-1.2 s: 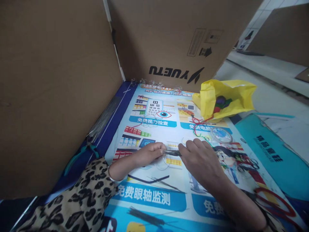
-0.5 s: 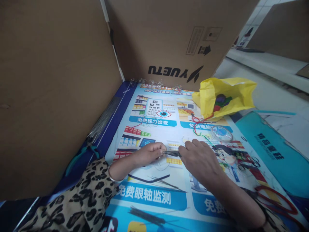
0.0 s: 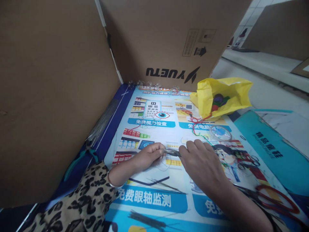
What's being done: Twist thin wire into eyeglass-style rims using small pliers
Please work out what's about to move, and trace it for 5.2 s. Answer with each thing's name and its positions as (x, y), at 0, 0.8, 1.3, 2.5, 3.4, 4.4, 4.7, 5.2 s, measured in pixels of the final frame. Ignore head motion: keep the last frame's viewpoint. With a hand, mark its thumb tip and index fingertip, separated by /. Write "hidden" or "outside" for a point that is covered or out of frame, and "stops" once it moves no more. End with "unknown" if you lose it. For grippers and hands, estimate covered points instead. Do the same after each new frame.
thin silver wire eyeglass rim: (163, 159) (166, 158) (164, 154) (164, 153) (164, 156) (165, 159) stops
right hand: (185, 152)/(185, 155) (187, 154)/(185, 156) (185, 152)/(183, 153) (180, 148)/(181, 151) (173, 156)/(181, 162) (186, 154)/(186, 155) (187, 154)/(187, 156) (188, 153)/(185, 153)

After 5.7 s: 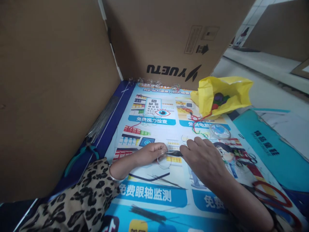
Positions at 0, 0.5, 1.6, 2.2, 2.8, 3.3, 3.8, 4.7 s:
small dark needle-nose pliers: (177, 153) (176, 155) (177, 156) (179, 150) (169, 150) (169, 151) (168, 150) (173, 149)
thin silver wire eyeglass rim: (164, 160) (163, 162) (164, 161) (160, 145) (158, 147) (158, 148) (159, 148) (162, 146)
left hand: (168, 151)/(163, 157) (167, 154)/(163, 159) (167, 152)/(164, 159) (157, 136)/(157, 140) (157, 139)/(156, 142) (158, 140)/(156, 143) (158, 140)/(158, 142) (158, 140)/(156, 143)
right hand: (188, 150)/(187, 154) (186, 152)/(186, 156) (189, 154)/(188, 158) (172, 150)/(177, 149) (162, 153)/(170, 150) (163, 153)/(169, 149) (165, 152)/(169, 144) (171, 151)/(170, 144)

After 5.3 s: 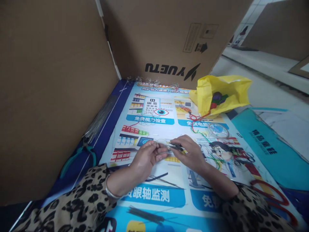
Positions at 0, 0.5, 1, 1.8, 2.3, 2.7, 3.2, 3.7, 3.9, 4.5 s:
small dark needle-nose pliers: (178, 148) (173, 150) (180, 142) (178, 140) (178, 140) (177, 141) (175, 142) (173, 145) (174, 147) (176, 143)
thin silver wire eyeglass rim: (163, 146) (161, 147) (164, 147) (168, 150) (168, 149) (167, 151) (168, 154) (167, 151) (170, 154) (159, 146)
left hand: (159, 143)/(157, 146) (157, 142)/(155, 145) (159, 143)/(159, 146) (168, 151)/(167, 159) (166, 149)/(164, 155) (165, 151)/(166, 156) (165, 154)/(167, 157) (169, 149)/(165, 153) (169, 152)/(165, 158) (158, 141)/(155, 147)
right hand: (174, 149)/(171, 143) (167, 156)/(168, 141) (172, 149)/(172, 139) (173, 144)/(171, 143) (173, 143)/(175, 148) (172, 144)/(173, 149) (171, 147)/(174, 152) (171, 150)/(178, 155) (171, 151)/(178, 156) (170, 152)/(170, 146)

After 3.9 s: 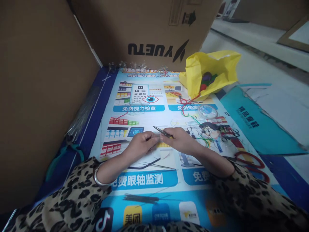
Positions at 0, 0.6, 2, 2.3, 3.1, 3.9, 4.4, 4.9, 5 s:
thin silver wire eyeglass rim: (160, 140) (149, 134) (158, 140) (157, 140) (159, 142) (158, 142) (155, 139) (155, 145) (155, 145)
left hand: (159, 138)/(156, 144) (147, 129)/(145, 135) (158, 139)/(154, 145) (155, 142)/(154, 147) (161, 140)/(159, 145) (158, 146)/(159, 149) (156, 137)/(156, 141) stops
right hand: (161, 137)/(169, 141) (160, 138)/(160, 132) (160, 137)/(164, 140) (161, 137)/(163, 140) (159, 137)/(163, 140) (159, 137)/(161, 140) (167, 137)/(167, 136) (171, 138)/(170, 136) (171, 138)/(170, 137)

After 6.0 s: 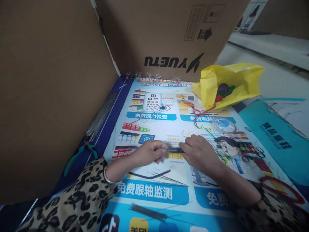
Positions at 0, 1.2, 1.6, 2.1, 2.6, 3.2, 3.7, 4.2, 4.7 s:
small dark needle-nose pliers: (177, 150) (176, 151) (175, 154) (175, 157) (179, 147) (178, 152) (177, 151) stops
thin silver wire eyeglass rim: (164, 157) (163, 159) (161, 163) (160, 165) (164, 161) (165, 160) (164, 160) (165, 158) (165, 158)
left hand: (166, 152)/(167, 156) (168, 151)/(166, 154) (167, 156)/(165, 159) (166, 161)/(165, 164) (169, 154)/(167, 157) (170, 154)/(168, 157) (170, 151)/(165, 156) (168, 151)/(164, 156) (167, 151)/(164, 154)
right hand: (183, 149)/(183, 150) (183, 150)/(184, 152) (182, 151)/(183, 154) (182, 153)/(182, 157) (182, 149)/(184, 150) (181, 152)/(182, 153) stops

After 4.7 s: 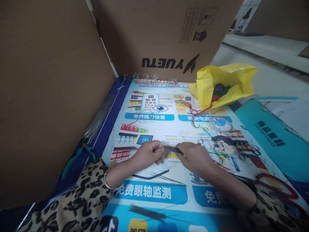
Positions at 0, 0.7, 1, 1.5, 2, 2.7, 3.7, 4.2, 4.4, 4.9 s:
small dark needle-nose pliers: (175, 150) (176, 149) (179, 145) (174, 167) (168, 182) (172, 180) (184, 147) (174, 173) (174, 178) (168, 184)
thin silver wire eyeglass rim: (164, 158) (162, 151) (158, 145) (158, 148) (158, 146) (160, 148) (157, 149) stops
left hand: (165, 151)/(162, 154) (162, 150)/(162, 153) (159, 143)/(159, 147) (155, 140)/(157, 144) (156, 140)/(157, 142) (158, 142)/(159, 144) (157, 139)/(158, 138) (155, 137)/(156, 134) (154, 136)/(156, 134) (152, 134)/(155, 134)
right hand: (179, 152)/(179, 153) (177, 151)/(181, 153) (180, 148)/(183, 150) (176, 170)/(177, 167) (175, 187)/(174, 182) (178, 184)/(174, 177) (191, 150)/(189, 148) (178, 177)/(180, 172) (177, 185)/(181, 179) (182, 186)/(179, 187)

